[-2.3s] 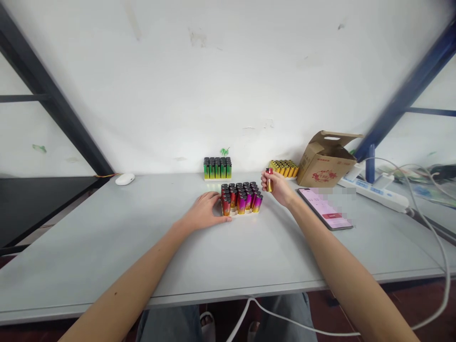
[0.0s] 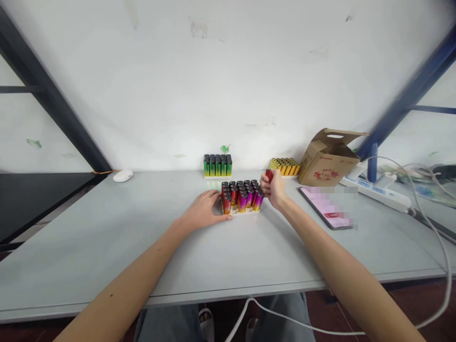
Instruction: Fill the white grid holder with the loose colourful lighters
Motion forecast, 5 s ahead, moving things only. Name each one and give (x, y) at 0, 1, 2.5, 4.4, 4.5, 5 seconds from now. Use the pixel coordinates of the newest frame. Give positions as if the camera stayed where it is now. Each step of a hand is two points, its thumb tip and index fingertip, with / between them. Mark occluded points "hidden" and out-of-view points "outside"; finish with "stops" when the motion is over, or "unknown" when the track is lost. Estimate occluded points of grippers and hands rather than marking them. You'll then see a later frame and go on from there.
red and yellow lighter: (269, 177) (268, 178) (248, 181) (225, 196) stops
white grid holder of red and purple lighters: (241, 198) (242, 198) (242, 199) (235, 197) (234, 197) (233, 192)
left hand: (232, 218)/(226, 197) (232, 217)/(226, 196) (232, 217)/(227, 196) (223, 217)/(218, 191) (222, 215)/(216, 191) (224, 207)/(215, 192)
right hand: (268, 167)/(269, 179) (267, 169)/(266, 184) (251, 180)/(247, 176) (242, 216)/(240, 191) (241, 216)/(241, 191) (240, 207)/(243, 188)

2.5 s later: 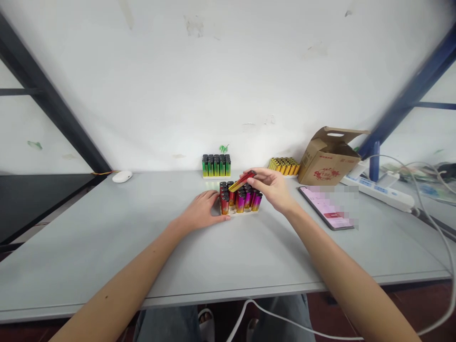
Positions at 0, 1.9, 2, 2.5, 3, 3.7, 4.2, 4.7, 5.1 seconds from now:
red and yellow lighter: (242, 181) (218, 196) stops
white grid holder of red and purple lighters: (239, 199) (233, 197) (232, 196) (231, 192) stops
left hand: (230, 217)/(226, 196) (221, 217)/(217, 191) (220, 215)/(215, 191) (222, 207)/(213, 192) (220, 208)/(211, 190) (219, 207)/(204, 191) (226, 205)/(216, 175) (221, 200)/(216, 177) (221, 199)/(215, 176)
right hand: (249, 179)/(244, 175) (240, 216)/(239, 191) (240, 216)/(240, 191) (238, 207)/(242, 188) (241, 206)/(253, 186) (238, 208)/(239, 190) (241, 198)/(245, 174) stops

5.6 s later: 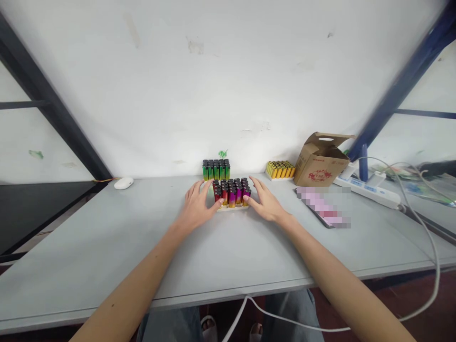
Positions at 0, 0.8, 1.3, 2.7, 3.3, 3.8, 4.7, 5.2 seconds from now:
left hand: (221, 199)/(213, 181) (219, 196)/(217, 186) (218, 195)/(218, 187) (227, 207)/(229, 191) (228, 207)/(226, 187) (228, 201)/(225, 185) (229, 204)/(229, 192) (229, 205)/(230, 190)
right hand: (246, 196)/(249, 176) (250, 192)/(245, 184) (252, 190)/(246, 185) (244, 200)/(239, 190) (243, 200)/(239, 185) (242, 194)/(238, 183) (239, 202)/(234, 192) (239, 201)/(235, 187)

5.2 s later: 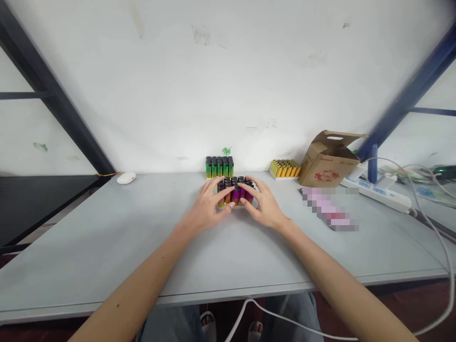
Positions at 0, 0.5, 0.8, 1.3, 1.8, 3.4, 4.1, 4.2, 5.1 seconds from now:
red and yellow lighter: (228, 197) (228, 197) (228, 197) (228, 197) (228, 197) (228, 197) (228, 197) (228, 197) (245, 181)
white grid holder of red and purple lighters: (236, 193) (236, 193) (236, 193) (236, 193) (236, 193) (236, 193) (236, 193) (236, 193) (255, 181)
left hand: (232, 203)/(233, 188) (228, 199)/(224, 178) (226, 196)/(223, 180) (229, 197)/(226, 180) (227, 195)/(224, 177) (227, 198)/(223, 178) (226, 206)/(220, 191) (225, 207)/(222, 194) (224, 208)/(219, 198)
right hand: (243, 199)/(239, 185) (247, 194)/(246, 176) (247, 193)/(246, 177) (244, 195)/(245, 178) (242, 197)/(246, 176) (245, 195)/(245, 178) (246, 204)/(254, 177) (244, 210)/(245, 186) (256, 192)/(262, 183)

